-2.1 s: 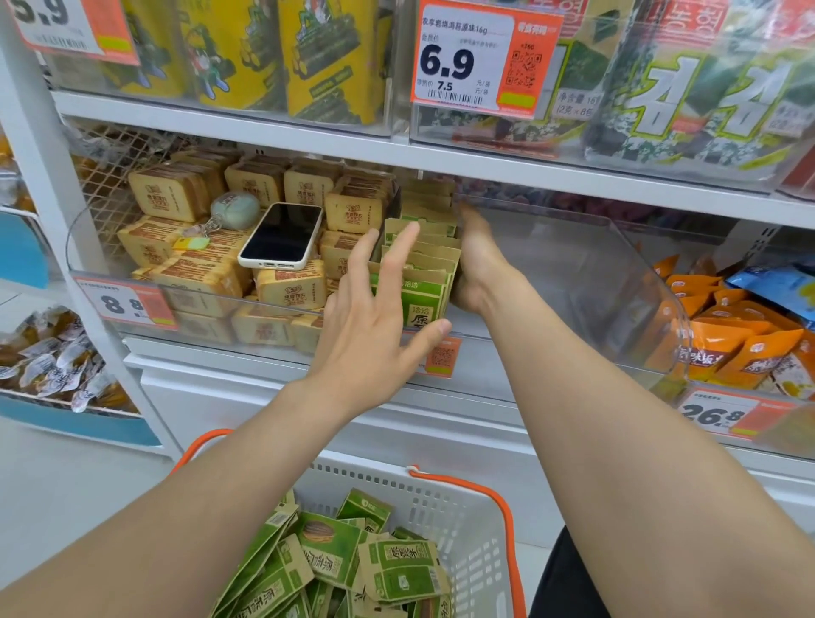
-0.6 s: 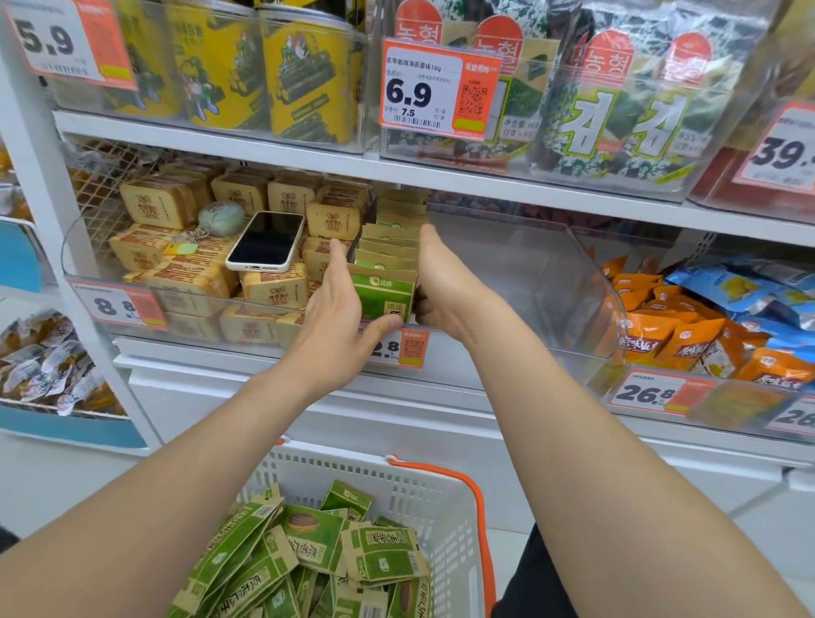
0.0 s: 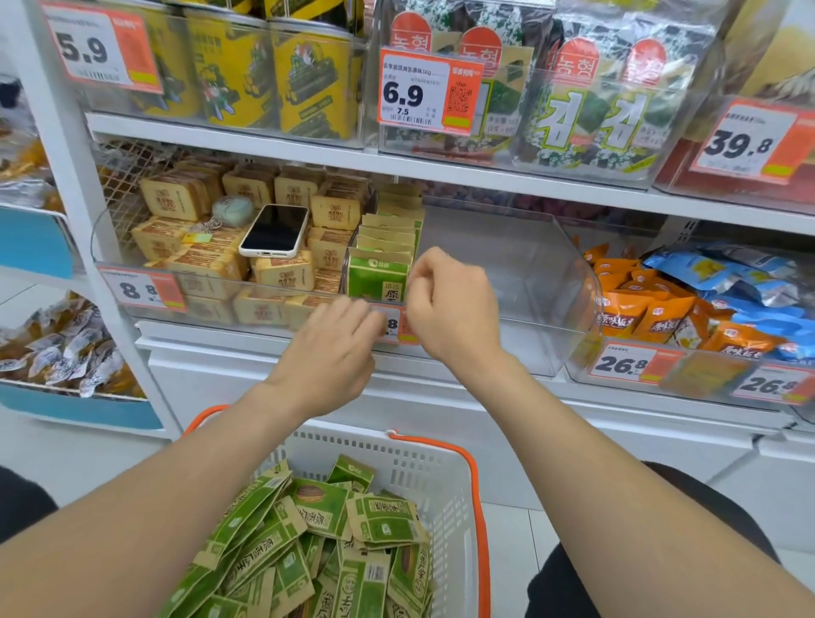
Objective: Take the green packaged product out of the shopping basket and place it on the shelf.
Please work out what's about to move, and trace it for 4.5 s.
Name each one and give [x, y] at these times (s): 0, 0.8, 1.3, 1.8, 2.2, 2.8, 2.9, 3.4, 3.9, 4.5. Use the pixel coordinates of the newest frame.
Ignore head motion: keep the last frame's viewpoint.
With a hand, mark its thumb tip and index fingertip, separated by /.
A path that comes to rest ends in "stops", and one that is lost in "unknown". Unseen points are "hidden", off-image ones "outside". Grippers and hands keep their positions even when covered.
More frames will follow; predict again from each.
green sunflower seed packet: [321, 506] [321, 506] [321, 506] [370, 504] [398, 458] [437, 297] [433, 283] [458, 253] [441, 236] [440, 226]
left hand: [358, 348]/[372, 332] [346, 474]/[365, 455] [337, 481]/[356, 480] [343, 455]/[361, 458] [393, 459]/[393, 450] [414, 268]/[407, 309] [408, 255]/[399, 294] [427, 276]/[407, 241] [415, 264]/[403, 241] [414, 265]/[406, 238]
right hand: [426, 281]/[414, 286] [431, 489]/[434, 499] [424, 522]/[400, 500] [395, 537]/[391, 510] [395, 462]/[404, 450] [463, 286]/[460, 308] [458, 261]/[461, 283] [480, 241]/[484, 242] [453, 242]/[462, 236] [408, 258]/[413, 242]

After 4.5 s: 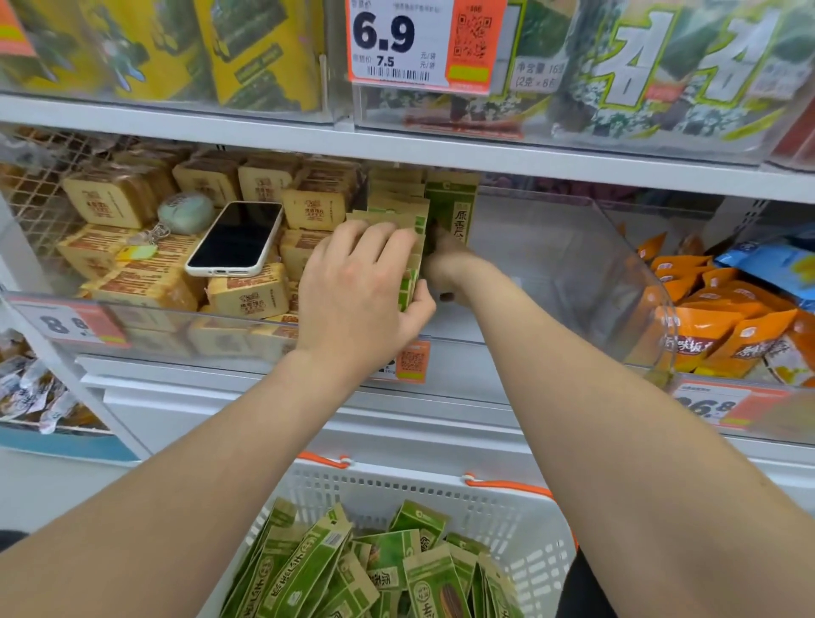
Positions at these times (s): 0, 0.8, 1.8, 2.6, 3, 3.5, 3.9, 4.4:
green sunflower seed packet: hidden hidden hidden [435, 564] [432, 516] [442, 454] [480, 342] [471, 239]
left hand: [414, 281]/[403, 244] [415, 388]/[402, 376] [313, 586]/[327, 573] [423, 546]/[443, 520] [399, 443]/[412, 468] [389, 367]/[403, 411] [417, 265]/[414, 290] [417, 301]/[360, 225]
right hand: [411, 261]/[416, 240] [453, 333]/[459, 326] [445, 560]/[441, 564] [457, 499]/[451, 498] [434, 427]/[454, 471] [451, 360]/[470, 402] [523, 266]/[513, 344] [488, 240]/[513, 218]

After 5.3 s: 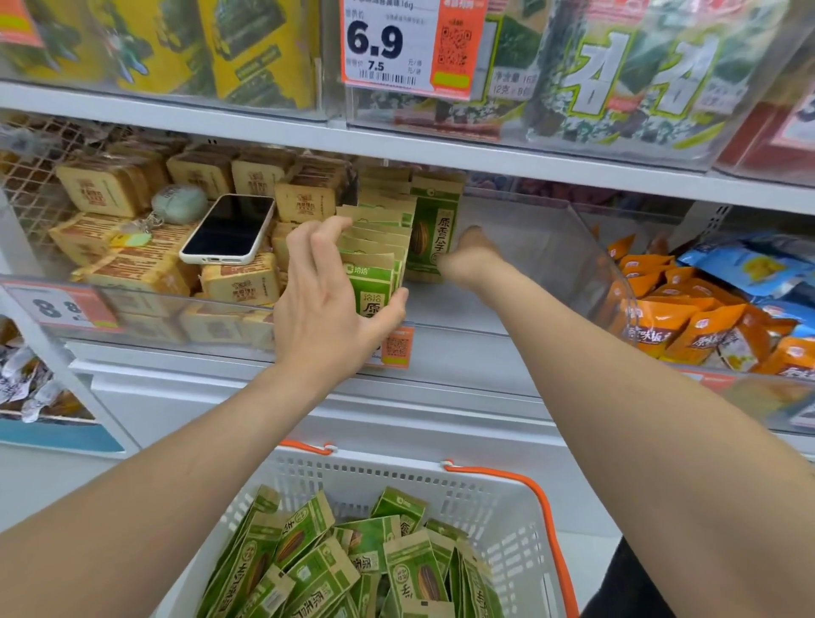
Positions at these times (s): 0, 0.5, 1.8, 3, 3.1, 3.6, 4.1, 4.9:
green sunflower seed packet: [265, 595] [265, 595] [265, 595] [399, 541] [398, 511] [418, 436] [413, 409] [416, 344]
left hand: [403, 291]/[345, 224] [374, 328]/[364, 290] [328, 518]/[342, 513] [379, 464]/[380, 471] [376, 439]/[377, 448] [339, 397]/[376, 413] [377, 383]/[381, 399] [360, 264]/[381, 280]
right hand: [445, 265]/[467, 241] [449, 279]/[442, 279] [389, 469]/[390, 471] [435, 491]/[436, 487] [428, 514]/[430, 490] [428, 456]/[418, 429] [412, 418]/[438, 374] [434, 300]/[432, 308]

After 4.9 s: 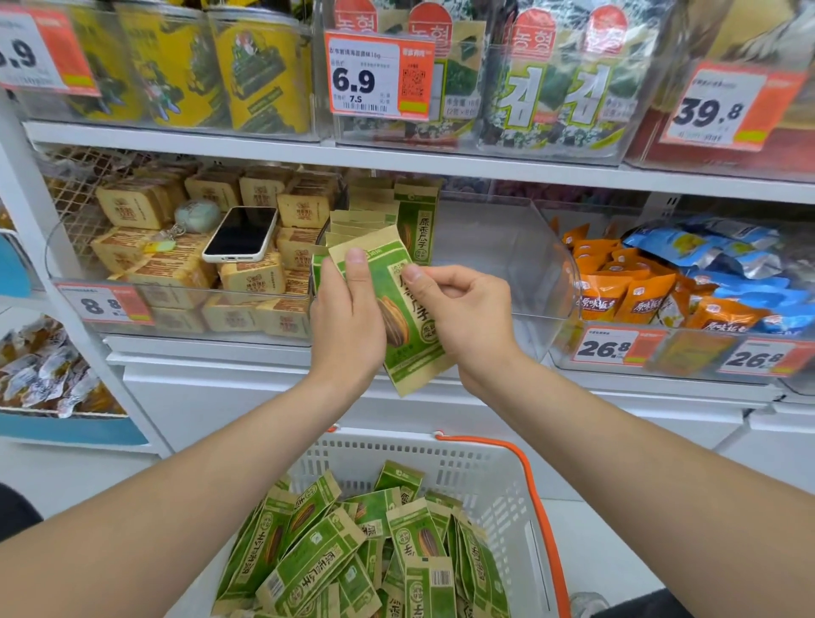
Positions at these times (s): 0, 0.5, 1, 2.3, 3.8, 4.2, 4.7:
green sunflower seed packet: [397, 310] [407, 291] [443, 252] [414, 234] stops
green sunflower seed packet: [312, 561] [312, 561] [312, 561] [312, 561] [312, 561] [379, 456] [402, 401]
left hand: [350, 247]/[368, 263] [366, 223]/[374, 256] [396, 274]/[350, 217] [386, 276]/[333, 226] [338, 517]/[341, 519] [361, 416]/[376, 419] [351, 323]/[349, 375]
right hand: [410, 275]/[409, 283] [418, 255]/[406, 256] [453, 228]/[463, 237] [428, 270]/[421, 247] [407, 461]/[402, 462] [381, 483]/[383, 413] [384, 342]/[400, 343]

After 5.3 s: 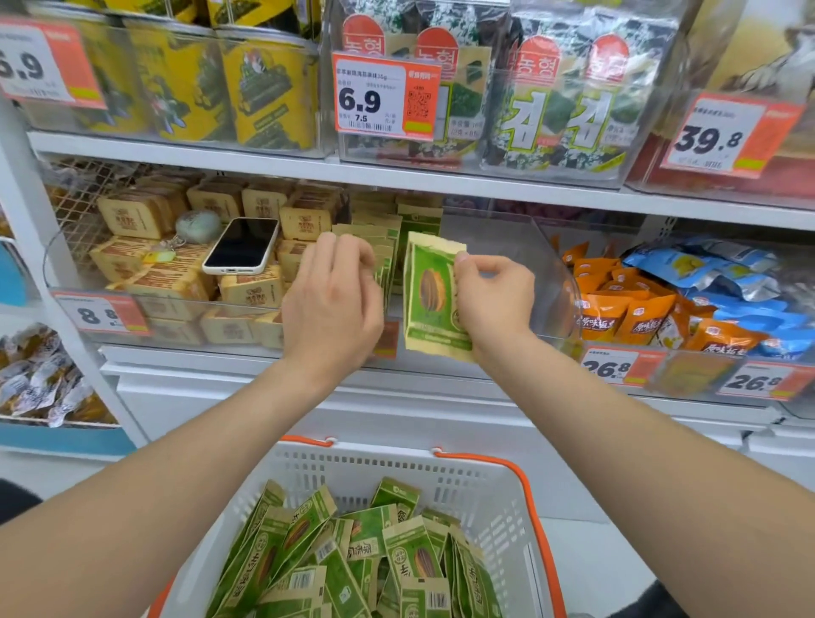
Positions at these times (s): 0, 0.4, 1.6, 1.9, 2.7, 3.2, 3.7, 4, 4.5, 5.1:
green sunflower seed packet: [437, 296] [437, 252] [417, 252] [419, 255] [417, 337] stops
green sunflower seed packet: [341, 581] [341, 581] [341, 581] [341, 581] [341, 581] [341, 581] [341, 581] [386, 586] [388, 481] [409, 414]
left hand: [363, 272]/[366, 266] [380, 295]/[357, 251] [381, 295]/[361, 255] [383, 295]/[362, 256] [382, 482]/[373, 482] [324, 592]/[383, 573] [328, 587]/[378, 573] [365, 566]/[374, 571] [390, 427]/[393, 431] [381, 366]/[394, 395]
right hand: [465, 247]/[459, 261] [461, 228]/[473, 232] [421, 296]/[413, 269] [411, 305]/[410, 272] [417, 438]/[427, 441] [429, 532]/[424, 540] [424, 523]/[421, 529] [427, 509]/[426, 516] [413, 437]/[408, 406] [424, 367]/[446, 343]

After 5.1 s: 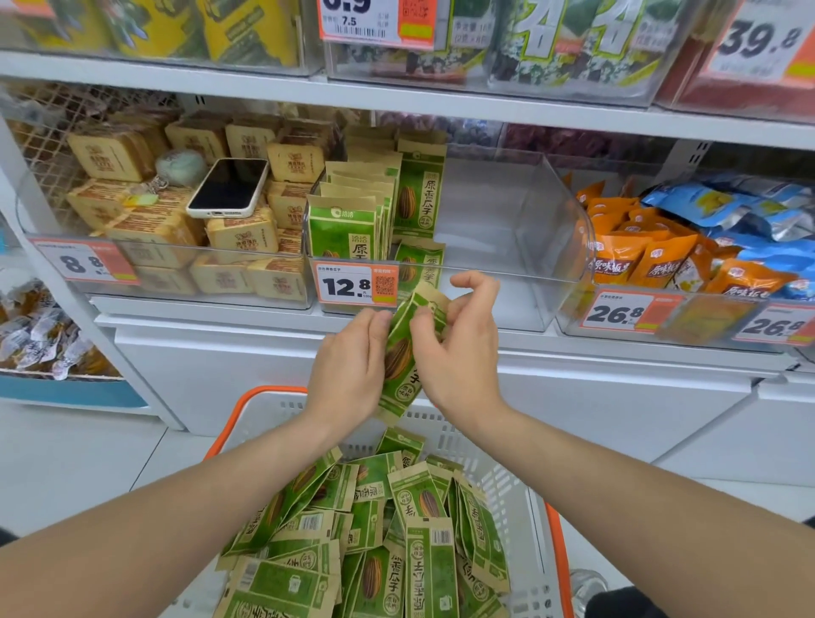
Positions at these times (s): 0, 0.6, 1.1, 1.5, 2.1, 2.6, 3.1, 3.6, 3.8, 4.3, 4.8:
green sunflower seed packet: [406, 350] [435, 230] [419, 239] [411, 240] [429, 210] [421, 202] stops
left hand: [380, 311]/[394, 341] [374, 243]/[375, 241] [369, 253]/[364, 195] [374, 255]/[364, 198] [374, 255]/[368, 198] [376, 251]/[368, 196] [378, 254]/[370, 197] [389, 272]/[388, 268] [396, 359]/[381, 362] [382, 499]/[379, 498] [389, 482]/[383, 487]
right hand: [425, 312]/[449, 286] [462, 199]/[489, 191] [421, 258]/[440, 244] [405, 266]/[415, 264] [416, 232]/[454, 196] [404, 216]/[441, 183] [414, 228]/[423, 234] [450, 213]/[455, 221] [427, 292]/[439, 296] [486, 505]/[475, 494] [475, 548]/[477, 545]

